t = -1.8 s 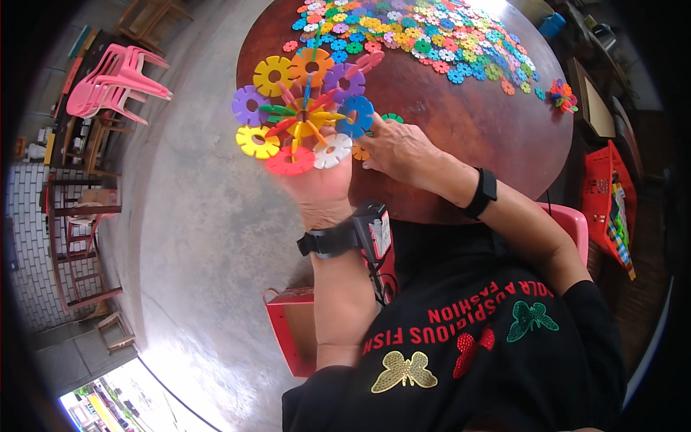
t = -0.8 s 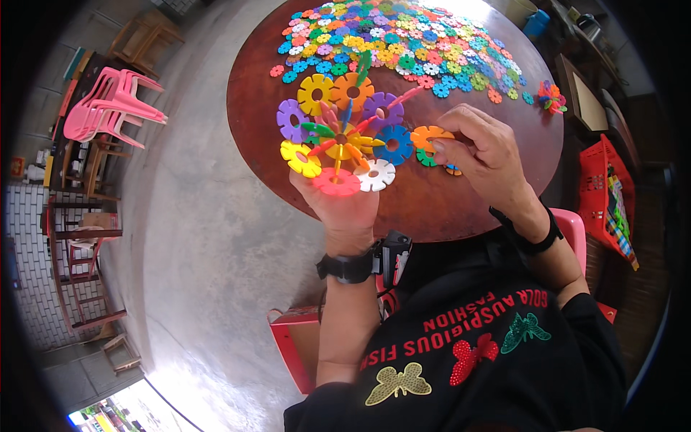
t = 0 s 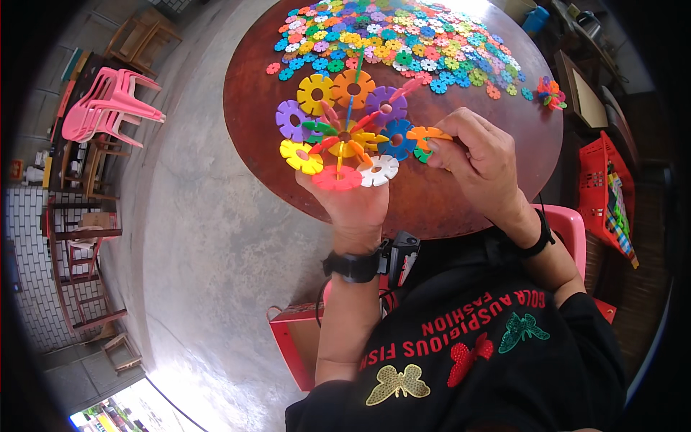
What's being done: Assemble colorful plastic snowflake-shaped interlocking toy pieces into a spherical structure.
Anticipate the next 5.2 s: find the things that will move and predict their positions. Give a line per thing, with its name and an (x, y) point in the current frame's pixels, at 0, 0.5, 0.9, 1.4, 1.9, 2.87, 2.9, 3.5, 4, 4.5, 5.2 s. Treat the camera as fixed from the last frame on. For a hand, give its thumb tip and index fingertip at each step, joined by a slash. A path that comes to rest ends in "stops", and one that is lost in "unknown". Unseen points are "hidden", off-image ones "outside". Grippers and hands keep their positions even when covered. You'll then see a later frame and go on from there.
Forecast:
multicolored snowflake toy structure: (344, 136) (359, 124) (360, 135) (340, 137) (352, 133) (362, 135) (362, 136) (382, 147) (361, 141) (335, 140) (348, 141)
orange snowflake piece: (428, 136) (444, 102) (425, 99) (403, 100) (412, 92) (424, 91) (423, 91) (395, 70) (358, 64) (318, 72) (338, 65)
blue snowflake piece: (453, 157) (453, 157) (453, 157) (465, 151) (441, 142) (435, 145) (436, 144) (456, 102) (410, 87) (373, 78) (394, 83)
red snowflake piece: hidden hidden hidden (453, 145) (453, 145) (453, 145) (453, 145) (453, 145) (453, 145) (474, 159) hidden
left hand: (298, 148)/(331, 98) (273, 147)/(327, 93) (303, 123)/(348, 95) (280, 138)/(316, 98) (291, 138)/(327, 98) (308, 147)/(346, 108) (309, 147)/(346, 110) (293, 138)/(351, 104) (286, 141)/(320, 109) (260, 149)/(294, 112) (270, 150)/(309, 104)
right hand: (431, 139)/(438, 134) (451, 108)/(449, 100) (458, 107)/(458, 92) (467, 149)/(468, 130) (442, 146)/(454, 137) (440, 149)/(447, 138) (439, 149)/(446, 137) (452, 98)/(445, 81) (459, 146)/(452, 127) (478, 146)/(476, 137) (463, 153)/(468, 139)

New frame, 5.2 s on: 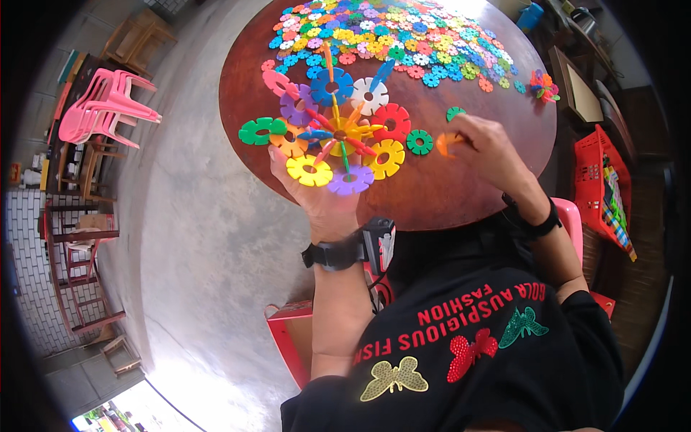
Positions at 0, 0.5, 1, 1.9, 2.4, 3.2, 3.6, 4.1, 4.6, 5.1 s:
multicolored snowflake toy structure: (339, 134) (341, 136) (341, 135) (346, 137) (358, 139) (382, 130) (347, 124) (345, 135) (356, 131) (366, 131)
orange snowflake piece: (328, 60) (335, 62) (333, 63) (343, 65) (359, 65) (376, 65) (322, 56) (326, 66) (330, 61) (343, 63)
blue snowflake piece: (381, 76) (385, 79) (383, 80) (390, 88) (408, 87) (422, 75) (373, 58) (375, 71) (381, 67) (391, 70)
green snowflake piece: (419, 141) (419, 141) (419, 143) (423, 126) (429, 127) (459, 111) (419, 88) (414, 107) (420, 98) (428, 102)
red snowflake piece: hidden hidden hidden hidden hidden (477, 149) (470, 152) (452, 153) (442, 151) (439, 147)
left hand: (263, 144)/(301, 99) (267, 141)/(302, 100) (268, 142)/(297, 105) (275, 141)/(304, 108) (283, 138)/(319, 108) (302, 122)/(347, 99) (271, 133)/(316, 96) (260, 149)/(312, 100) (287, 139)/(322, 109) (301, 131)/(336, 106)
right hand: (454, 145)/(458, 131) (448, 137)/(444, 128) (422, 141)/(419, 119) (439, 132)/(438, 116) (444, 136)/(447, 122) (464, 110)/(460, 90) (473, 155)/(473, 140) (460, 154)/(471, 143) (443, 156)/(454, 148) (439, 150)/(453, 146)

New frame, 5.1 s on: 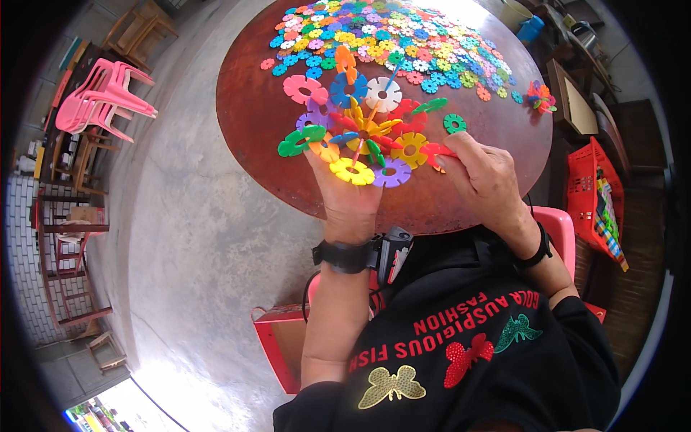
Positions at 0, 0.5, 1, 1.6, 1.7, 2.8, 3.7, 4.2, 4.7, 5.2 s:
multicolored snowflake toy structure: (364, 133) (372, 130) (377, 129) (350, 130) (348, 128) (359, 135) (371, 137) (340, 127) (343, 131) (369, 132)
orange snowflake piece: (345, 63) (338, 61) (320, 77) (289, 92) (284, 93) (307, 91) (331, 80) (284, 89) (277, 103) (318, 90)
blue snowflake piece: (393, 73) (385, 63) (368, 63) (328, 65) (324, 65) (346, 70) (374, 72) (319, 61) (313, 67) (356, 60)
green snowflake piece: (430, 106) (414, 98) (417, 74) (380, 67) (374, 67) (392, 82) (414, 93) (368, 67) (367, 63) (399, 66)
red snowflake piece: (437, 152) (446, 129) (451, 110) (416, 100) (414, 97) (424, 113) (432, 129) (402, 95) (407, 93) (437, 107)
green snowflake piece: (455, 123) (455, 123) (455, 123) (450, 127) (458, 131) (448, 150) (448, 150) (440, 149) stops
left hand: (299, 130)/(335, 106) (303, 131)/(328, 108) (327, 125)/(372, 102) (296, 130)/(327, 108) (295, 131)/(328, 107) (306, 122)/(344, 104) (314, 122)/(349, 110) (288, 126)/(320, 98) (285, 138)/(325, 110) (320, 146)/(352, 108)
right hand: (438, 155)/(451, 151) (453, 132)/(459, 120) (458, 111)/(461, 100) (461, 131)/(456, 117) (464, 129)/(462, 115) (450, 119)/(449, 95) (447, 132)/(446, 119) (456, 151)/(448, 132) (446, 151)/(459, 141) (441, 155)/(448, 144)

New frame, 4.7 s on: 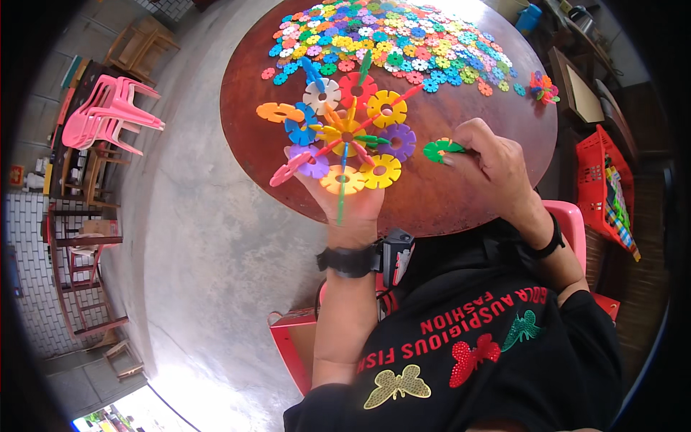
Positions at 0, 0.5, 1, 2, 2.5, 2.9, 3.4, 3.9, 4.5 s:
multicolored snowflake toy structure: (347, 136) (371, 137) (376, 127) (328, 136) (356, 138) (359, 138) (370, 137) (365, 135) (408, 121)
orange snowflake piece: (280, 112) (318, 99) (304, 112) (284, 172) (301, 180) (305, 178) (317, 169) (308, 171) (363, 142)
blue snowflake piece: (312, 75) (353, 66) (332, 67) (260, 128) (282, 127) (285, 125) (300, 117) (292, 118) (355, 113)
green snowflake piece: (365, 67) (396, 69) (383, 53) (276, 86) (304, 78) (308, 77) (325, 72) (318, 71) (368, 83)
red snowflake piece: (407, 95) (437, 108) (431, 81) (325, 67) (359, 70) (363, 63) (381, 65) (376, 56) (404, 67)
green snowflake piece: (442, 149) (440, 153) (448, 124) (371, 79) (409, 83) (412, 84) (425, 89) (418, 91) (442, 78)
orange snowflake piece: (454, 162) (454, 162) (454, 162) (452, 138) (449, 136) (452, 132) (447, 136) (436, 138) (450, 118)
left hand: (289, 147)/(327, 116) (323, 154)/(353, 114) (306, 135)/(353, 107) (275, 144)/(317, 106) (298, 141)/(343, 107) (294, 145)/(350, 104) (321, 131)/(363, 105) (321, 135)/(360, 110) (334, 116)/(351, 105)
right hand: (449, 152)/(461, 141) (444, 155)/(450, 144) (459, 125)/(460, 110) (458, 139)/(463, 129) (456, 137)/(461, 126) (460, 133)/(465, 122) (458, 136)/(467, 128) (451, 138)/(456, 129) (466, 102)/(465, 95)

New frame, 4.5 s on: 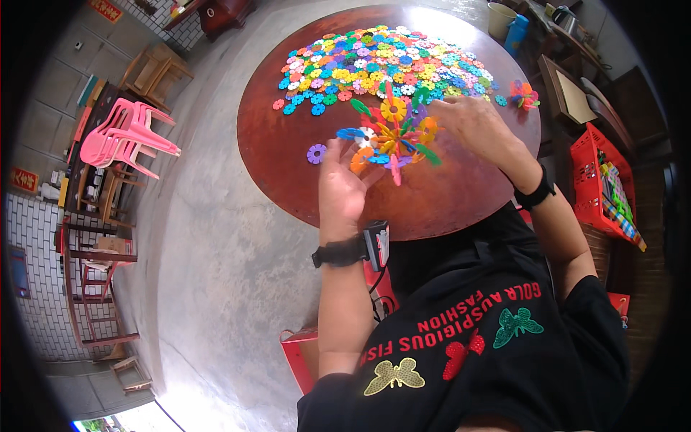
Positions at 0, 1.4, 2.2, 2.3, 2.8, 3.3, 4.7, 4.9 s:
orange snowflake piece: (361, 160) (342, 145) stops
blue snowflake piece: (351, 134) (352, 118) stops
green snowflake piece: (361, 108) (376, 104) stops
green snowflake piece: (420, 97) (426, 127) stops
orange snowflake piece: (428, 130) (421, 155) stops
purple snowflake piece: (316, 154) (316, 154) (311, 158) (305, 159) (345, 133) (347, 141) (346, 143) (376, 147)
left hand: (333, 137)/(348, 128) (283, 157)/(272, 147) (315, 163)/(303, 159) (312, 163)/(304, 162) (337, 125)/(338, 118) (337, 137)/(336, 128) (332, 140)/(330, 138) (361, 138)/(359, 135)
right hand: (444, 115)/(443, 110) (549, 106)/(544, 108) (519, 120)/(518, 122) (517, 120)/(516, 123) (514, 125)/(513, 127) (462, 144)/(467, 136) (496, 142)/(499, 133) (510, 141)/(516, 135)

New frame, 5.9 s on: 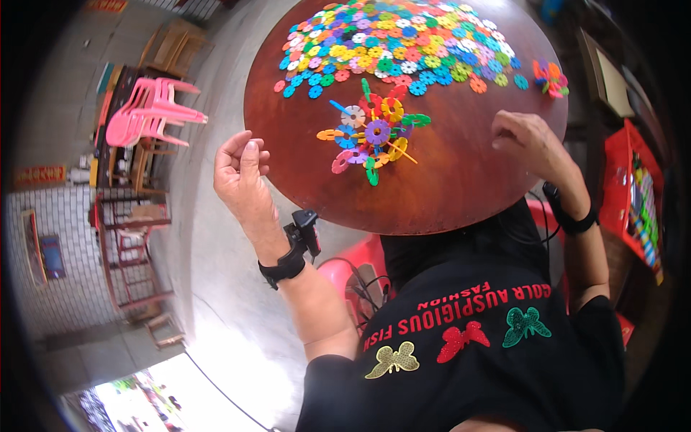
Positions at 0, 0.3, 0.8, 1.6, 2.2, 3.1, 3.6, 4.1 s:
multicolored snowflake toy structure: (375, 132) (375, 132) (375, 132) (386, 132) (400, 133) (384, 124) (386, 126) (366, 127)
orange snowflake piece: (329, 135) (329, 135) (329, 135) (338, 135) (358, 132) (336, 129) (340, 125) (325, 132)
blue snowflake piece: (339, 108) (339, 108) (339, 108) (347, 109) (361, 111) (343, 90) (348, 91) (323, 98)
green snowflake piece: (366, 91) (366, 91) (366, 91) (373, 90) (389, 94) (377, 67) (380, 73) (354, 80)
green snowflake piece: (416, 120) (416, 120) (416, 120) (422, 121) (440, 118) (435, 110) (433, 116) (409, 106)
orange snowflake piece: (404, 153) (404, 153) (404, 153) (410, 153) (429, 144) (425, 147) (421, 149) (453, 148)
purple snowflake piece: (377, 132) (377, 132) (377, 132) (390, 127) (402, 124) (391, 112) (395, 116) (358, 107)
left hand: (252, 136)/(249, 130) (262, 160)/(262, 154) (299, 155)/(296, 149) (401, 150)/(398, 141) (360, 148)/(349, 129) (356, 132)/(380, 117) (358, 136)/(378, 119) (348, 139)/(360, 120)
right hand: (499, 141)/(505, 130) (463, 132)/(468, 121) (411, 163)/(426, 149) (419, 153)/(423, 148) (438, 144)/(451, 142) (433, 147)/(439, 145) (431, 153)/(436, 148) (458, 144)/(452, 132)

